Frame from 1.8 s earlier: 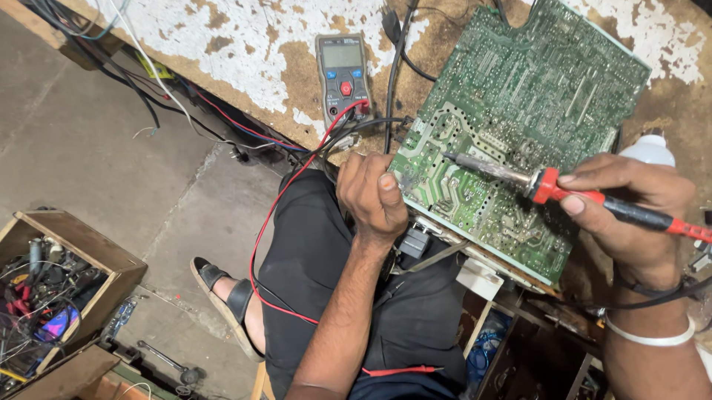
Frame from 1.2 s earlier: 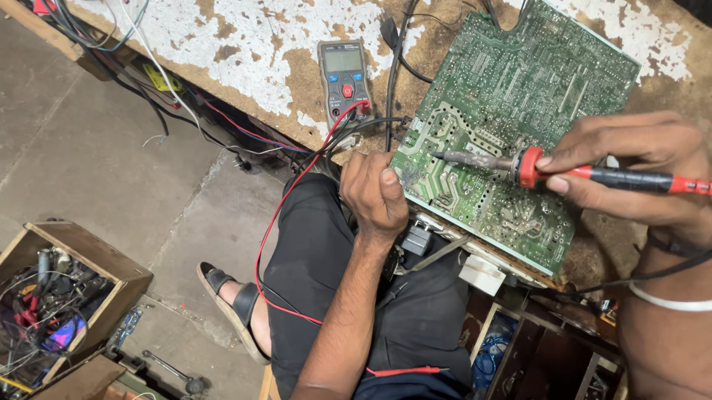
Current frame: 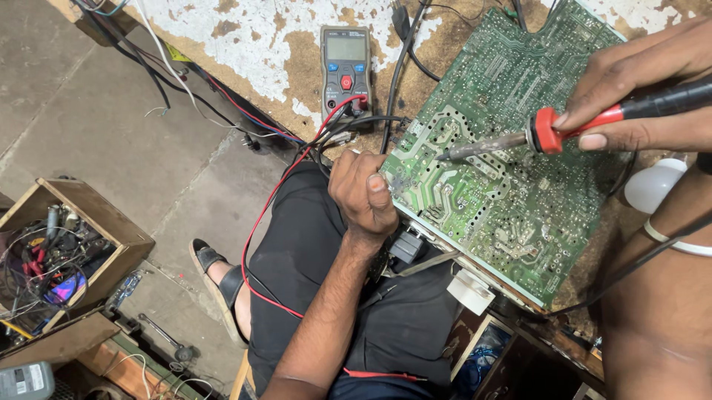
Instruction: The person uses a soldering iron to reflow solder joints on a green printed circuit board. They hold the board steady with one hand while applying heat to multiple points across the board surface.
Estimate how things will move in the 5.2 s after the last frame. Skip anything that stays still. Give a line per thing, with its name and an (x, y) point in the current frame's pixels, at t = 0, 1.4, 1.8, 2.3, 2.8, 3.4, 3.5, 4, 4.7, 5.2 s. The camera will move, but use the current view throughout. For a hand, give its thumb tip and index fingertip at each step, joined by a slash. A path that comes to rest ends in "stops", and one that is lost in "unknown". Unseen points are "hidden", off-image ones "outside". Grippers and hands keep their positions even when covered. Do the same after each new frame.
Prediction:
red and black soldering iron: (550, 130) (536, 135) (533, 141) (534, 132) (533, 134) (536, 140) stops
right hand: (587, 143)/(567, 127) (571, 149)/(550, 130) (566, 156)/(547, 138) (565, 144)/(548, 128) (565, 154)/(544, 136) (579, 160)/(552, 141) stops

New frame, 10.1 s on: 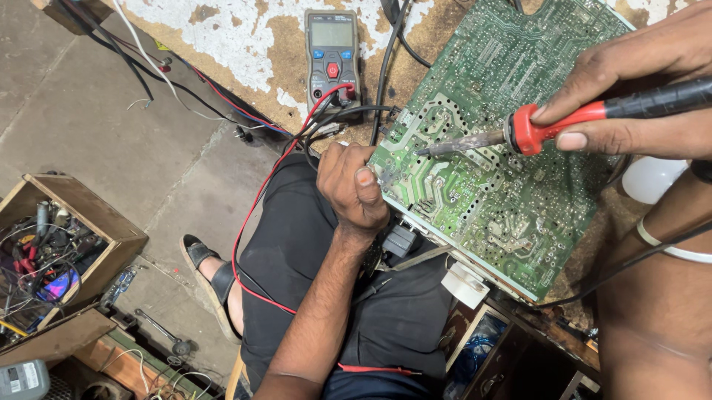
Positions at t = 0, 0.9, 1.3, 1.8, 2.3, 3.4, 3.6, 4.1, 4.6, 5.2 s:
right hand: (563, 138)/(549, 117) (584, 164)/(554, 143) (582, 156)/(555, 129) (579, 154)/(554, 127) (582, 154)/(557, 128) (583, 150)/(558, 123) (574, 147)/(549, 120) (572, 151)/(543, 124) (571, 147)/(545, 123) (566, 144)/(542, 119)

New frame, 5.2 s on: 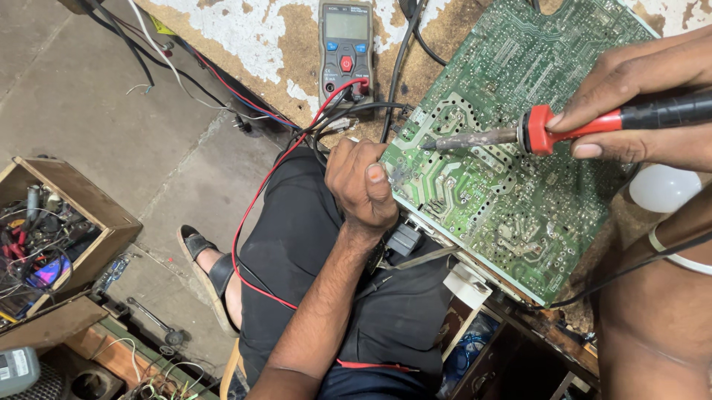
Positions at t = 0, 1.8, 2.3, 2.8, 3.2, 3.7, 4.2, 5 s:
red and black soldering iron: (542, 130) (546, 164) (534, 144) (536, 137) (541, 136) stops
left hand: (376, 164)/(388, 158) (500, 157)/(496, 152) (389, 174)/(397, 151) (378, 174)/(387, 162) (378, 167)/(389, 158) stops
right hand: (583, 155)/(561, 129) (565, 179)/(540, 150) (563, 177)/(535, 151) (584, 162)/(557, 142) (583, 163)/(557, 139) (584, 164)/(560, 141) (582, 162)/(558, 137) (584, 159)/(560, 132)

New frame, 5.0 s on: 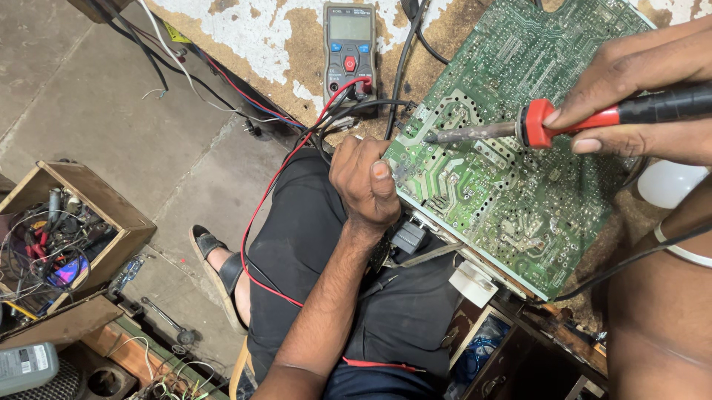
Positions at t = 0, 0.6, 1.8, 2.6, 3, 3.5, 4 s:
red and black soldering iron: (541, 123) (542, 125) (545, 132) (534, 134) (534, 138) (532, 142) (529, 144)
right hand: (583, 150)/(558, 124) (585, 150)/(560, 129) (590, 156)/(565, 133) (574, 159)/(552, 137) (575, 163)/(550, 145) (573, 168)/(550, 149) (574, 171)/(547, 154)

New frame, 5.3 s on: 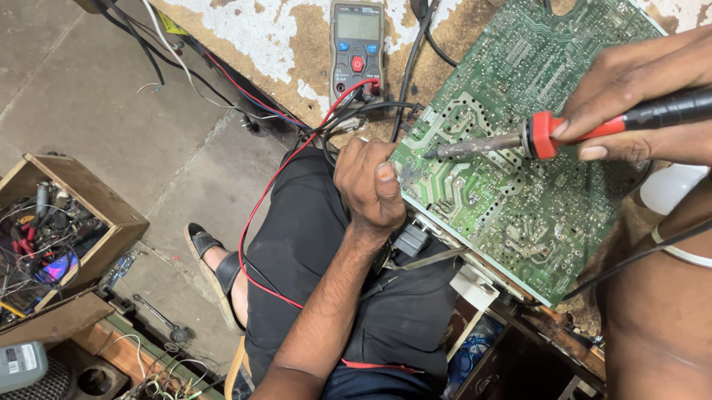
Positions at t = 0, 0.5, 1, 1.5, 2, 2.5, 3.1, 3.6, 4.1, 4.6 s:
right hand: (588, 156)/(565, 136) (587, 169)/(562, 153) (584, 147)/(564, 128) (581, 156)/(560, 142) (594, 155)/(570, 143) (591, 155)/(566, 139) (582, 160)/(563, 145) (586, 158)/(564, 142) (584, 155)/(561, 135) (574, 151)/(554, 127)

